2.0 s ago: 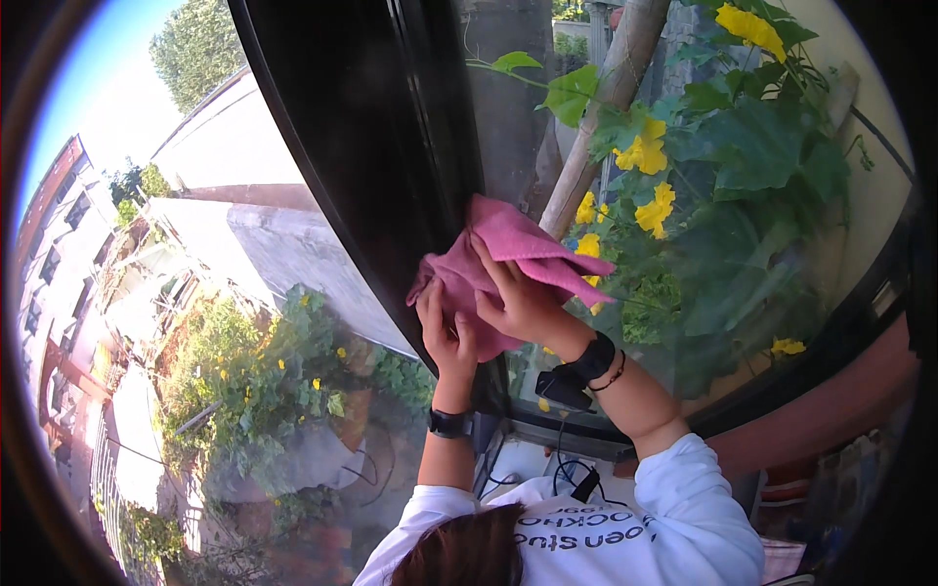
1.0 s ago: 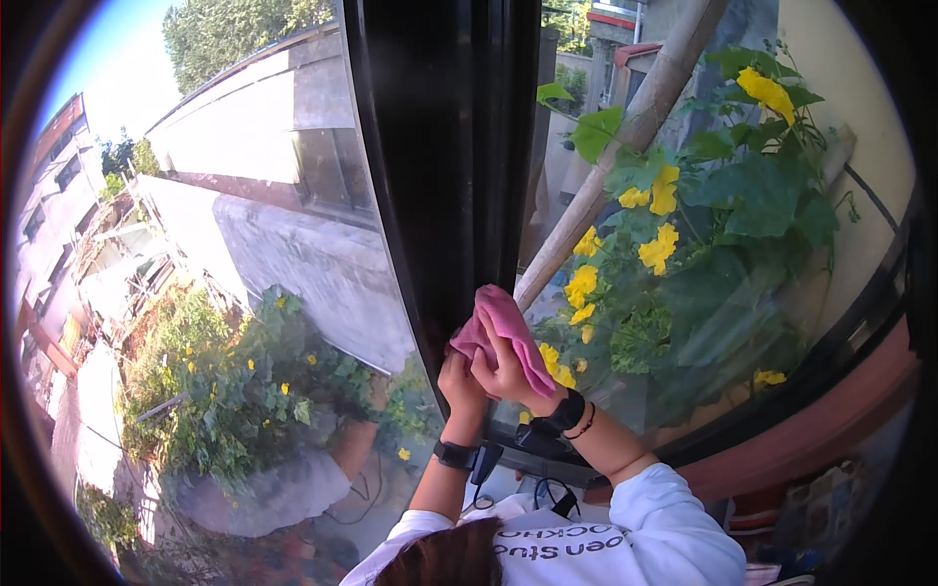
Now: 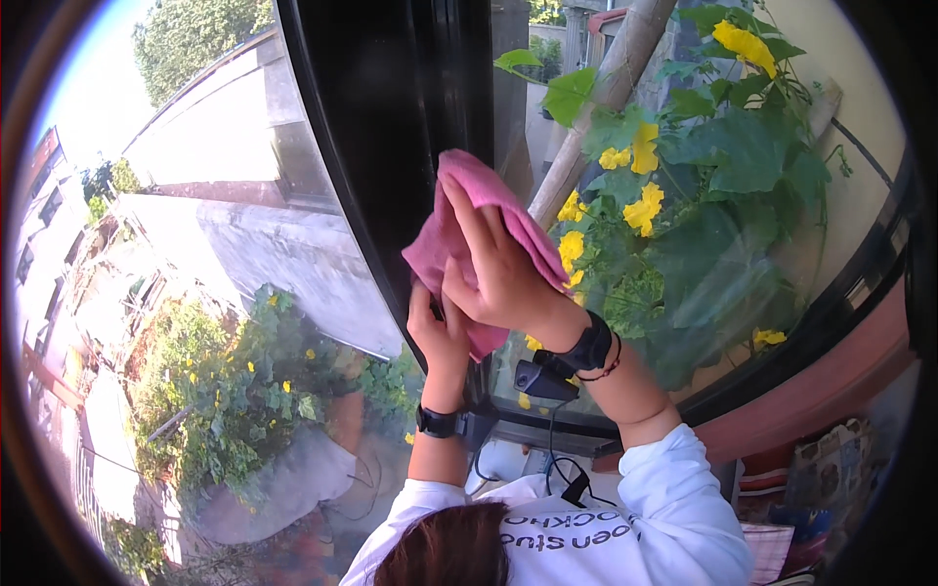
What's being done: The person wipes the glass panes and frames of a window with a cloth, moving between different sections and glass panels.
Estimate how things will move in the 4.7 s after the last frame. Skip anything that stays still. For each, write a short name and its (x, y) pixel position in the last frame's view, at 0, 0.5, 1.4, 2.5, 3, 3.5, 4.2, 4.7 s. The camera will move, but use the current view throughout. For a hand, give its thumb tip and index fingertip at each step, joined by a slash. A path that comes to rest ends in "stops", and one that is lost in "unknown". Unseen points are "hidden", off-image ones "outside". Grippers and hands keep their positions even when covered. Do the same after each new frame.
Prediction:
pink cleaning cloth: (476, 242) (486, 355) (476, 240) (474, 296) (470, 312) (483, 225) (609, 286) (760, 305)
left hand: (451, 292)/(435, 270) (466, 359)/(458, 354) (468, 327)/(454, 285) (492, 338)/(470, 295) (488, 313)/(451, 280) (481, 261)/(445, 220) (553, 301)/(525, 264) (739, 318)/(759, 287)
right hand: (453, 269)/(450, 189) (470, 379)/(462, 340) (447, 305)/(455, 232) (458, 329)/(447, 290) (461, 326)/(452, 286) (458, 285)/(451, 229) (626, 320)/(653, 280) (777, 322)/(808, 310)

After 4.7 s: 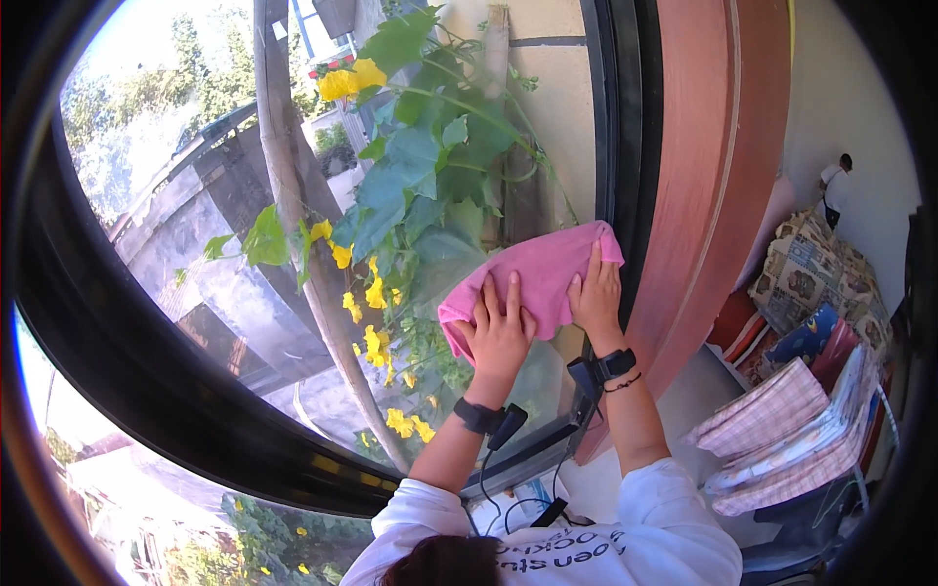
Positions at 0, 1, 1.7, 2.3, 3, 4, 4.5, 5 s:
pink cleaning cloth: (535, 283) (266, 359) (398, 393) (468, 425) outside hidden hidden hidden
left hand: (518, 313)/(509, 276) (309, 435)/(284, 411) (426, 476)/(401, 448) outside outside unknown
right hand: (576, 275)/(598, 239) (249, 381)/(206, 346) (409, 376)/(389, 356) (469, 429)/(445, 416) outside outside unknown

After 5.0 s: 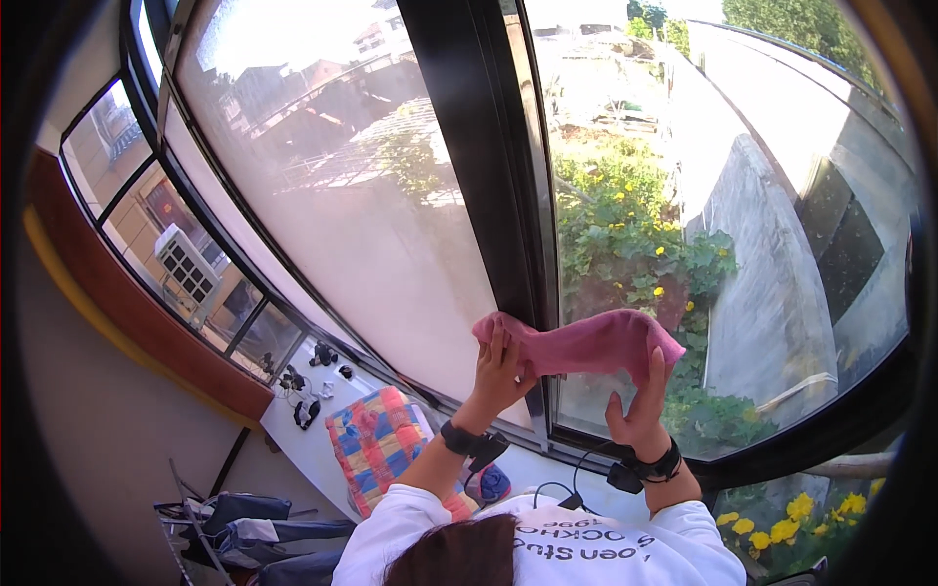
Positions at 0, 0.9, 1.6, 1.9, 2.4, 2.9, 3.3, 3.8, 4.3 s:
pink cleaning cloth: (582, 344) (538, 356) (543, 374) (539, 310) (567, 289) (554, 326) (559, 349) (621, 346) (656, 346)
left hand: (531, 365)/(513, 327) (546, 381)/(533, 346) (534, 377)/(514, 357) (538, 353)/(503, 315) (519, 353)/(510, 309) (491, 380)/(502, 343) (498, 412)/(509, 385) (516, 402)/(536, 382) (580, 380)/(603, 361)
right hand: (622, 397)/(658, 350) (509, 384)/(503, 349) (505, 401)/(505, 362) (499, 350)/(501, 308) (541, 302)/(582, 237) (557, 330)/(566, 271) (559, 358)/(570, 306) (641, 343)/(665, 307) (681, 365)/(699, 334)

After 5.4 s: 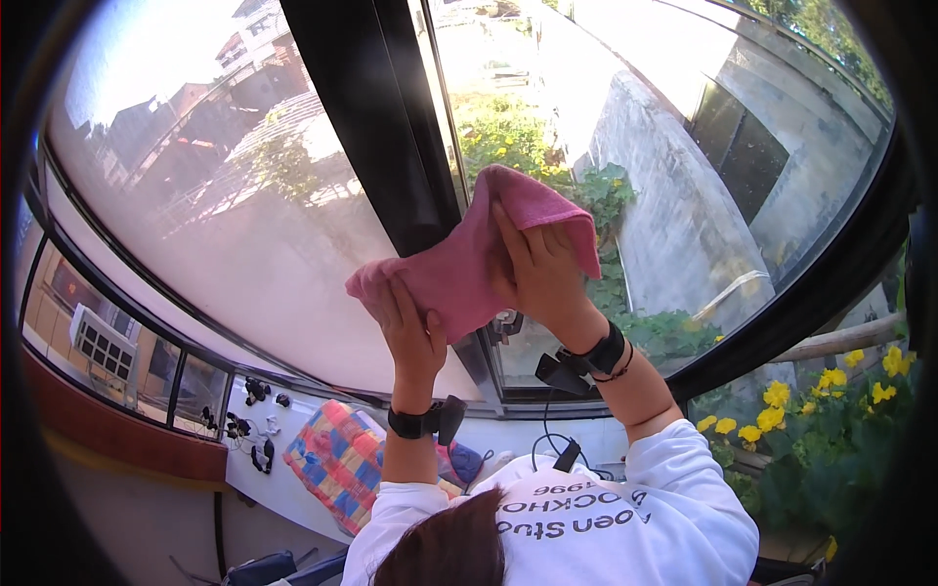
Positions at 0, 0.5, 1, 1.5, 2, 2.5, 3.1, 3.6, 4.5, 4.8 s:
pink cleaning cloth: (476, 256) (435, 165) (444, 254) (333, 191) (305, 202) (315, 287) (278, 172) (423, 350) (477, 358) (473, 340)
left hand: (437, 310)/(400, 274) (384, 232)/(322, 196) (392, 276)/(354, 236) (288, 219)/(256, 203) (255, 225)/(227, 209) (272, 293)/(269, 283) (274, 223)/(239, 182) (410, 362)/(398, 340) (449, 353)/(443, 343) (451, 345)/(441, 336)
right hand: (502, 262)/(502, 209) (485, 174)/(512, 93) (502, 285)/(517, 226) (343, 240)/(337, 184) (313, 234)/(313, 187) (339, 315)/(339, 296) (314, 193)/(302, 128) (459, 371)/(452, 356) (477, 362)/(458, 337) (484, 362)/(481, 325)

